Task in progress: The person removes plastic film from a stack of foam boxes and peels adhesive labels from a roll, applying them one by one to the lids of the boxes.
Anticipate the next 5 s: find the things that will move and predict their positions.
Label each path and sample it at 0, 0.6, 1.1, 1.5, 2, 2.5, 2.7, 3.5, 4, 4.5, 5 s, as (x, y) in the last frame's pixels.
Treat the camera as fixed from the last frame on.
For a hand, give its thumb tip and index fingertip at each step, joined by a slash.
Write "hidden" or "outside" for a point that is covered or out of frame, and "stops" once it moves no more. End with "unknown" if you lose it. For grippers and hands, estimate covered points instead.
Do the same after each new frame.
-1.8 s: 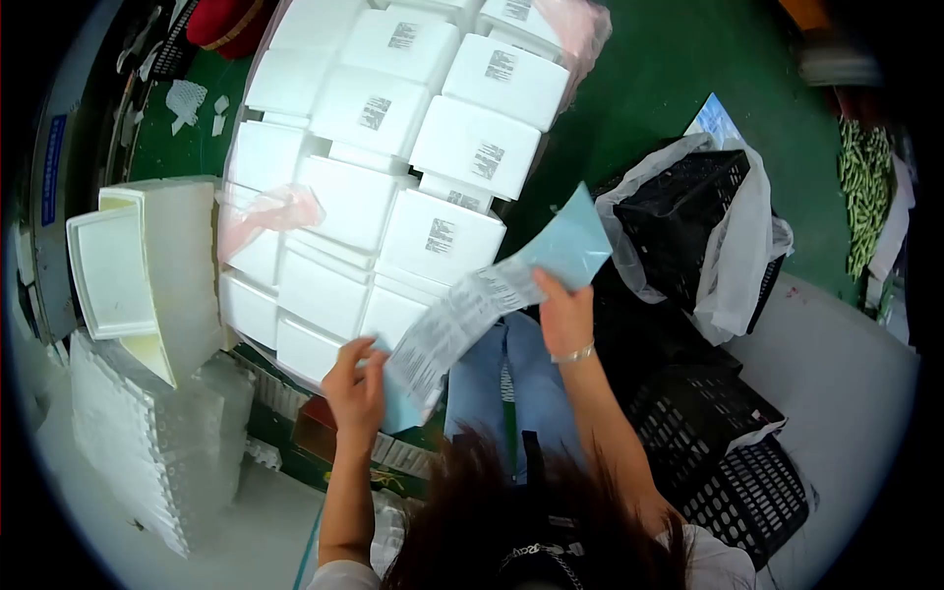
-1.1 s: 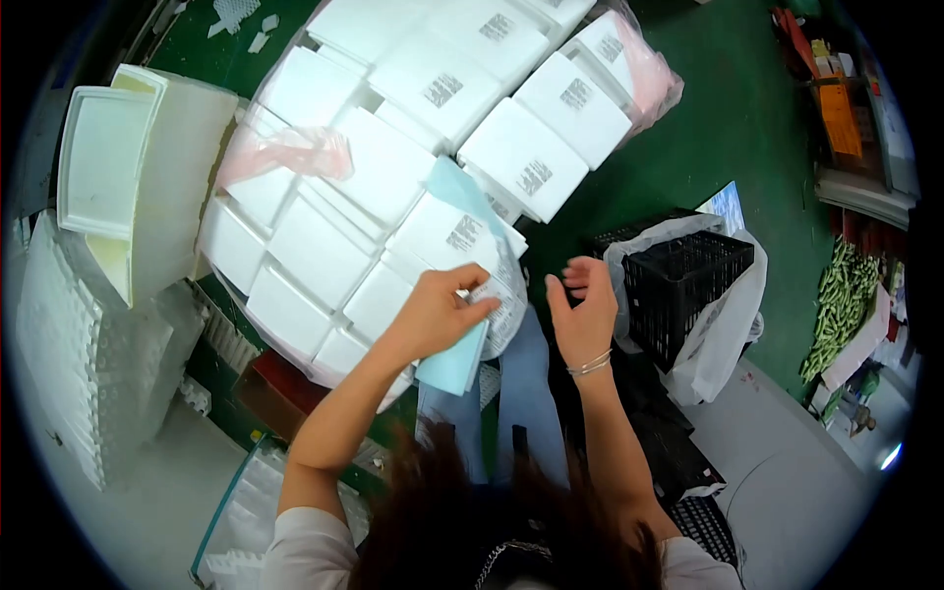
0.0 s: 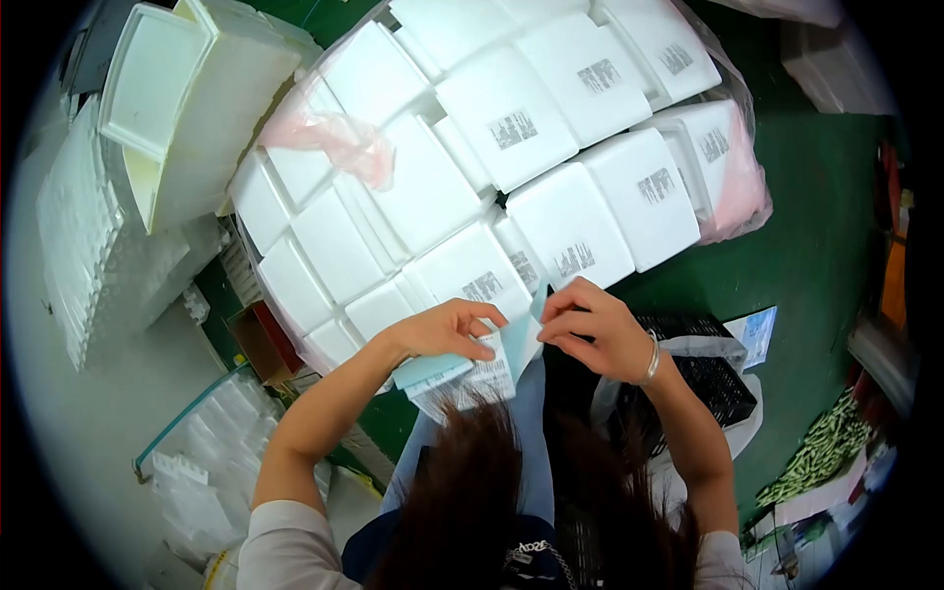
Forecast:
blue backing strip of labels: (475, 366) (443, 237) (423, 241) (421, 242) (445, 243) (426, 253) (421, 255) (423, 254) (415, 258) (408, 401) (356, 365)
printed adhesive label: (540, 327) (448, 152) (451, 168) (438, 164) (698, 54) (442, 170) (447, 172) (448, 167) (451, 157) stops
pink plastic film: (330, 140) (330, 140) (330, 140) (330, 140) (330, 140) (330, 140) (330, 140) (330, 140) (330, 140) (287, 169) (302, 178)
left hand: (492, 357)/(507, 336) (455, 216)/(455, 189) (448, 224)/(452, 196) (445, 225)/(452, 198) (439, 223)/(454, 197) (443, 234)/(460, 209) (440, 236)/(458, 210) (443, 231)/(459, 207) (435, 232)/(442, 200) (420, 367)/(415, 353) (359, 345)/(358, 330)
right hand: (557, 351)/(547, 343) (452, 139)/(445, 132) (451, 156)/(437, 152) (442, 151)/(426, 141) (699, 21)/(695, 16) (448, 172)/(440, 162) (450, 168)/(439, 159) (430, 150)/(433, 151) (467, 198)/(472, 200) (306, 259)/(312, 246) (382, 350)/(393, 341)

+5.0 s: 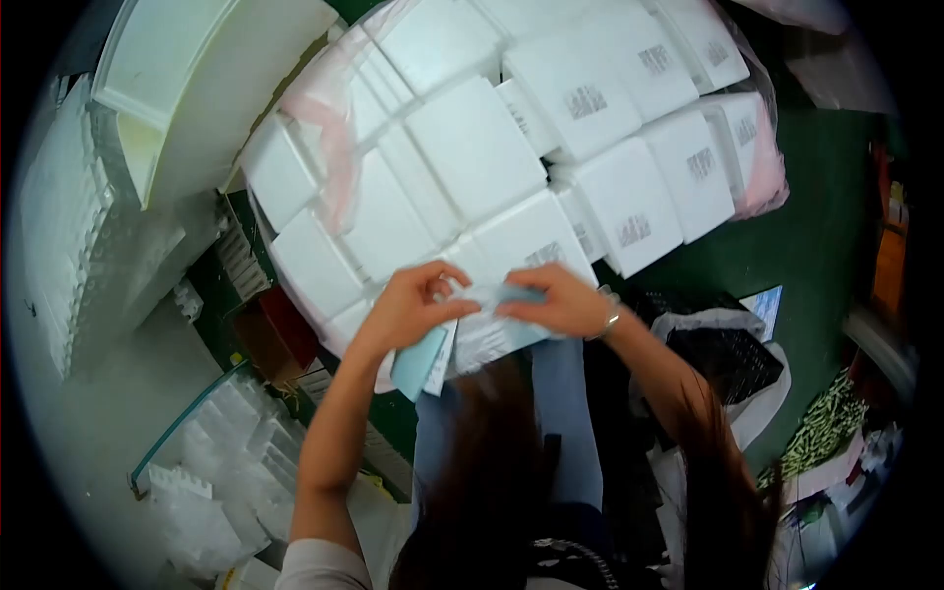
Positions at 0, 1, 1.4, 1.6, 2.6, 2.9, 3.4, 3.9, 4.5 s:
blue backing strip of labels: (465, 336) (420, 391) (422, 377) (384, 360) (371, 312) (370, 322) (354, 305) (327, 205) (279, 183)
printed adhesive label: hidden (478, 356) (488, 356) (446, 367) (480, 136) stops
printed adhesive label: hidden (450, 383) (448, 373) (399, 358) (371, 367) (366, 368) (360, 302) (367, 186) (316, 165)
left hand: (468, 311)/(463, 293) (456, 366)/(463, 348) (450, 357)/(466, 339) (412, 344)/(433, 330) (383, 366)/(392, 368) (378, 360)/(386, 359) (360, 285)/(369, 272) (328, 194)/(328, 189) (293, 168)/(314, 153)
right hand: (505, 313)/(511, 303) (478, 353)/(479, 343) (493, 347)/(487, 335) (463, 350)/(450, 326) (479, 134)/(494, 110) (498, 126)/(513, 113) (459, 139)/(465, 127) (399, 161)/(408, 137) (318, 150)/(326, 139)

